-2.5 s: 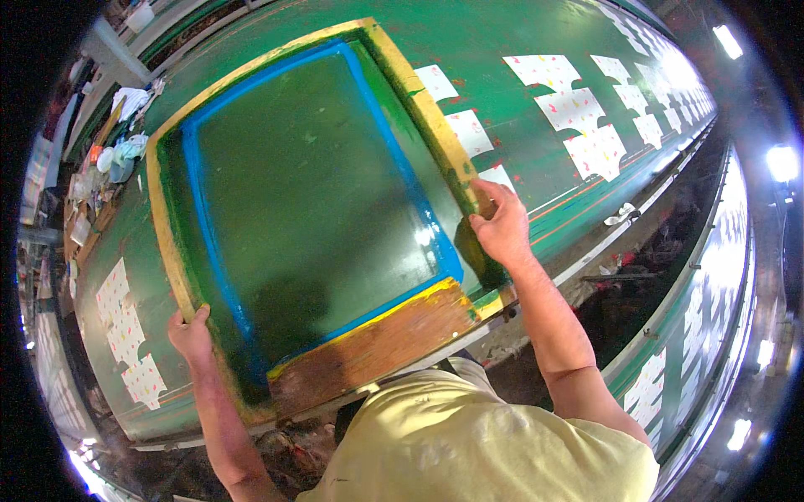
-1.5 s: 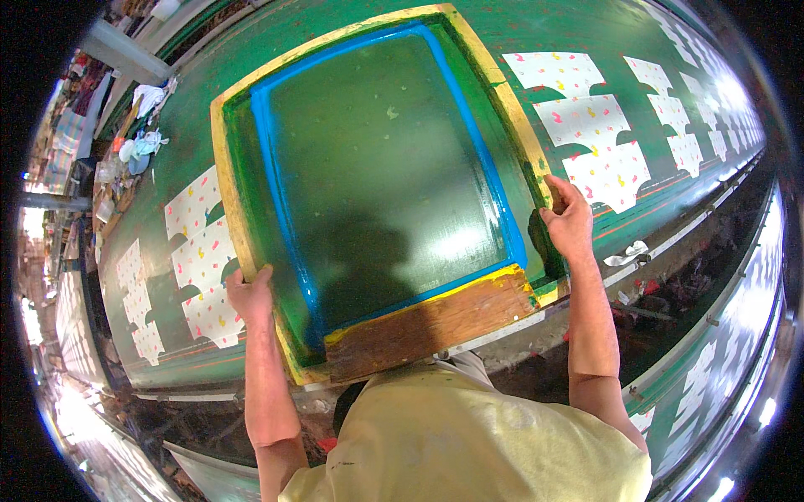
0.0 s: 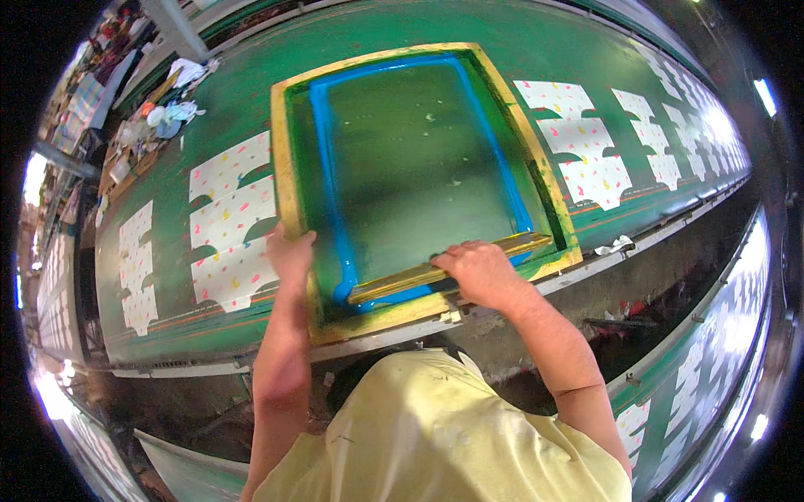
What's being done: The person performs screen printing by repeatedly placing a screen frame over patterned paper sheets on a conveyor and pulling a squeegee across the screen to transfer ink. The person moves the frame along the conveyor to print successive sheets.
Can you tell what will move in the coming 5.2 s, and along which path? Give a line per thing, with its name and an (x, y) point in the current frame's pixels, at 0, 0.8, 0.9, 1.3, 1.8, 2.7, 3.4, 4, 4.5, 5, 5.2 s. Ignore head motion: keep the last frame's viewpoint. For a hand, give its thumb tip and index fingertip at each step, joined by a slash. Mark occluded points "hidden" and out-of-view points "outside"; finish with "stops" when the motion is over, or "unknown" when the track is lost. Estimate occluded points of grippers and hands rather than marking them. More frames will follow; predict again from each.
wooden screen printing frame with green mesh: (412, 176) (394, 157) (394, 154) (381, 161) (385, 162) (401, 158) (426, 167) (416, 162) (465, 144) (554, 137) (567, 136)
wooden squeegee: (452, 270) (434, 180) (425, 154) (400, 76) (404, 83) (466, 253) (561, 263) stops
left hand: (312, 234)/(289, 220) (310, 225)/(294, 223) (310, 227)/(294, 223) (306, 232)/(287, 233) (306, 234)/(288, 233) (309, 217)/(287, 216) (291, 224)/(276, 241) (294, 240)/(278, 244) (311, 218)/(301, 219) (453, 190)/(440, 192) (476, 183)/(467, 183)
right hand: (461, 281)/(440, 262) (439, 182)/(415, 173) (432, 152)/(407, 145) (403, 74)/(386, 69) (398, 84)/(394, 78) (456, 284)/(445, 264) (550, 225)/(554, 201) (542, 198)/(547, 168) (575, 176)/(577, 151) (628, 175)/(631, 155) (634, 176)/(636, 158)

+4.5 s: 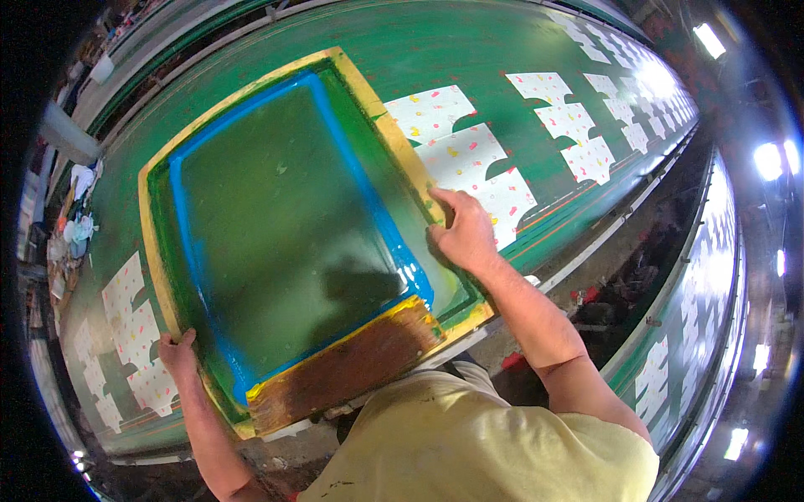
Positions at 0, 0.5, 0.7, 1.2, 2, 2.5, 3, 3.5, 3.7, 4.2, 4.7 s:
wooden screen printing frame with green mesh: (291, 228) (413, 173) (432, 167) (446, 165) (425, 177) (441, 176) (447, 177) (441, 173) (434, 169) (426, 165) (438, 171)
wooden squeegee: (347, 368) (347, 368) (347, 368) (347, 368) (347, 368) (482, 269) (505, 269) (450, 172) (418, 122) (396, 71) (423, 121)
left hand: (189, 331)/(183, 332) (295, 280)/(283, 287) (317, 268)/(305, 272) (331, 259)/(318, 266) (338, 265)/(319, 263) (352, 258)/(331, 241) (357, 253)/(327, 241) (355, 256)/(328, 246) (349, 254)/(327, 252) (347, 261)/(326, 261) (345, 251)/(321, 248)
right hand: (436, 227)/(436, 192) (536, 185)/(537, 158) (546, 183)/(547, 158) (551, 179)/(551, 155) (553, 205)/(553, 178) (524, 274)/(502, 264) (527, 277)/(507, 265) (465, 173)/(446, 165) (432, 121)/(410, 113) (399, 71)/(385, 68) (431, 124)/(421, 119)

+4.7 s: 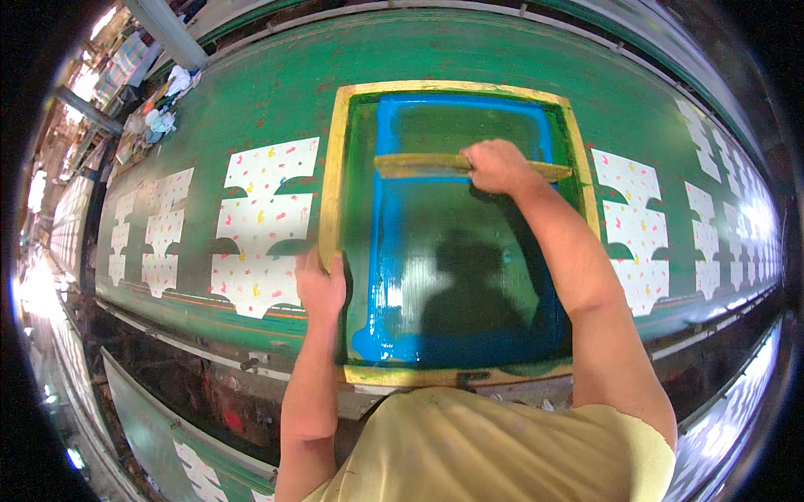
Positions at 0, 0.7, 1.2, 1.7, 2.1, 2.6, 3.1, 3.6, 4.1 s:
wooden screen printing frame with green mesh: (462, 223) (468, 231) (463, 216) (471, 224) (476, 220) (561, 214) (627, 226) (635, 232) (633, 237)
wooden squeegee: (475, 166) (473, 349) (474, 363) stops
left hand: (337, 257)/(320, 244) (341, 251)/(319, 231) (329, 244)/(307, 253) (332, 253)/(309, 257) (327, 260)/(314, 259) (395, 249)/(381, 249) (525, 260)/(512, 255) (539, 263)/(530, 262) (537, 264)/(528, 265)
right hand: (476, 173)/(470, 164) (467, 364)/(464, 342) (536, 353)/(543, 334) (579, 297)/(597, 266) (588, 298)/(598, 270) (641, 282)/(649, 259) (677, 287)/(683, 268) stops

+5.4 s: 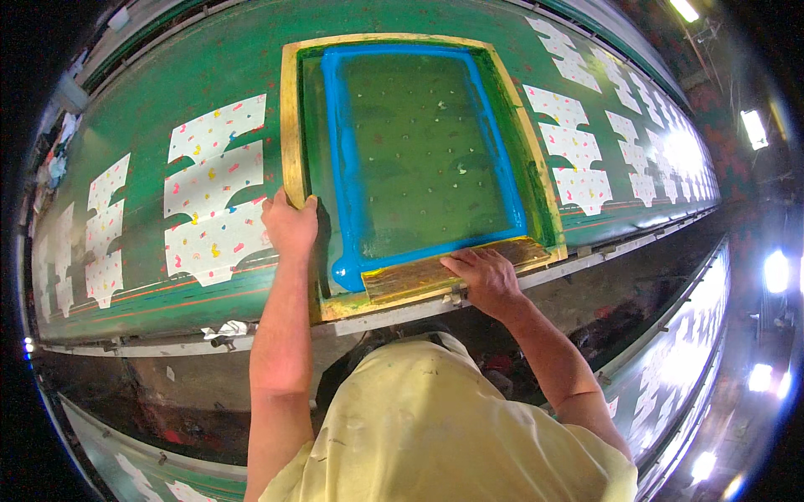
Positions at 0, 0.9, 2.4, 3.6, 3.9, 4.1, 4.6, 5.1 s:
wooden screen printing frame with green mesh: (417, 159) (407, 141) (420, 155) (419, 149) (427, 147) (441, 138) (543, 139) (564, 147)
wooden squeegee: (457, 269) (412, 73) (447, 256) (449, 278) stops
left hand: (311, 200)/(287, 188) (300, 209)/(284, 184) (302, 192)/(275, 190) (289, 203)/(266, 211) (276, 207)/(263, 208) (263, 192)/(254, 192) (430, 174)/(418, 175) (489, 175)/(480, 182)
right hand: (465, 277)/(446, 261) (415, 71)/(399, 62) (446, 271)/(436, 253) (534, 198)/(541, 171) (538, 194)/(541, 169) (550, 187)/(553, 165) (610, 188)/(612, 172) (622, 193)/(623, 179)

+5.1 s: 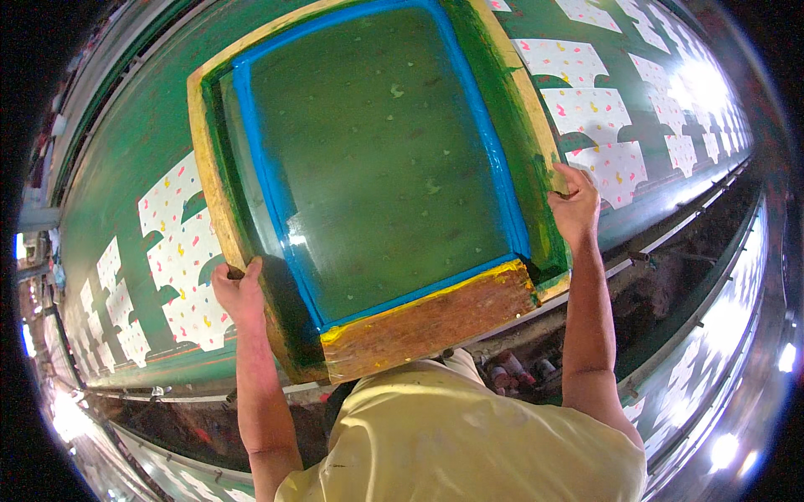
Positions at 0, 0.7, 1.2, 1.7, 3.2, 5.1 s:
wooden screen printing frame with green mesh: (371, 163) (379, 167) (384, 172) (379, 179) (367, 160) (371, 163)
wooden squeegee: (431, 324) (431, 324) (432, 323) (442, 289) (360, 34) (568, 267)
left hand: (255, 259)/(240, 276) (263, 264)/(244, 266) (266, 267)/(249, 252) (275, 256)/(250, 243) (264, 268)/(241, 246) (249, 251)/(241, 268)
right hand: (553, 194)/(555, 166) (551, 196)/(555, 169) (458, 344)/(440, 327) (442, 319)/(416, 303) (350, 36)/(331, 29) (541, 233)/(549, 207)

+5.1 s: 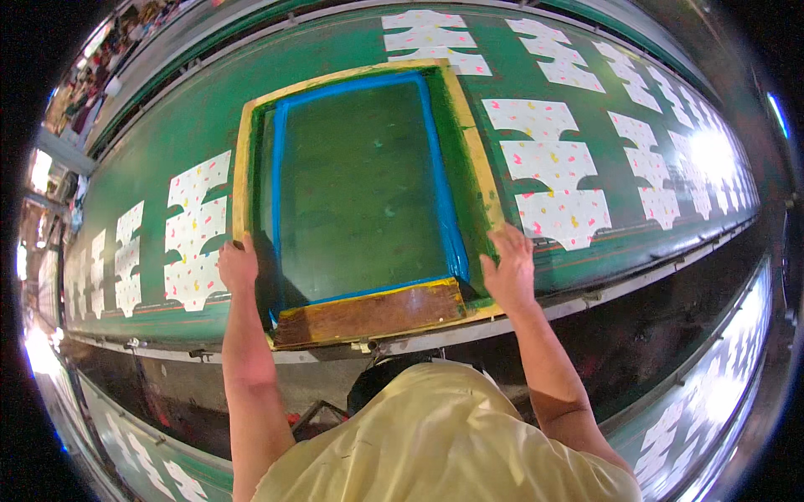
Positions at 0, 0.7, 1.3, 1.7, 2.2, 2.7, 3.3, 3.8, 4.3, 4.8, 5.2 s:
wooden screen printing frame with green mesh: (358, 191) (364, 185) (468, 157) (530, 160) (542, 162) (547, 169) (529, 174) (540, 171) (536, 170) (533, 162) (531, 160)
wooden squeegee: (371, 315) (371, 315) (371, 315) (371, 315) (371, 315) (371, 315) (557, 272) (577, 273) (565, 283) (529, 128) (514, 76)
left hand: (247, 236)/(237, 250) (251, 248)/(239, 253) (322, 219)/(305, 225) (419, 216)/(399, 216) (434, 212)/(416, 216) (431, 221)/(411, 219) (444, 217)/(413, 202) (453, 210)/(419, 191) (454, 218)/(427, 199) (449, 211)/(428, 191) (448, 213)/(431, 189)
right hand: (484, 259)/(491, 235) (498, 228)/(500, 203) (582, 206)/(583, 184) (624, 212)/(627, 192) (628, 216)/(630, 196) (631, 212)/(635, 192) (588, 273)/(574, 256) (593, 281)/(576, 266) (580, 282)/(569, 268) (544, 128)/(526, 115) (524, 76)/(508, 66)

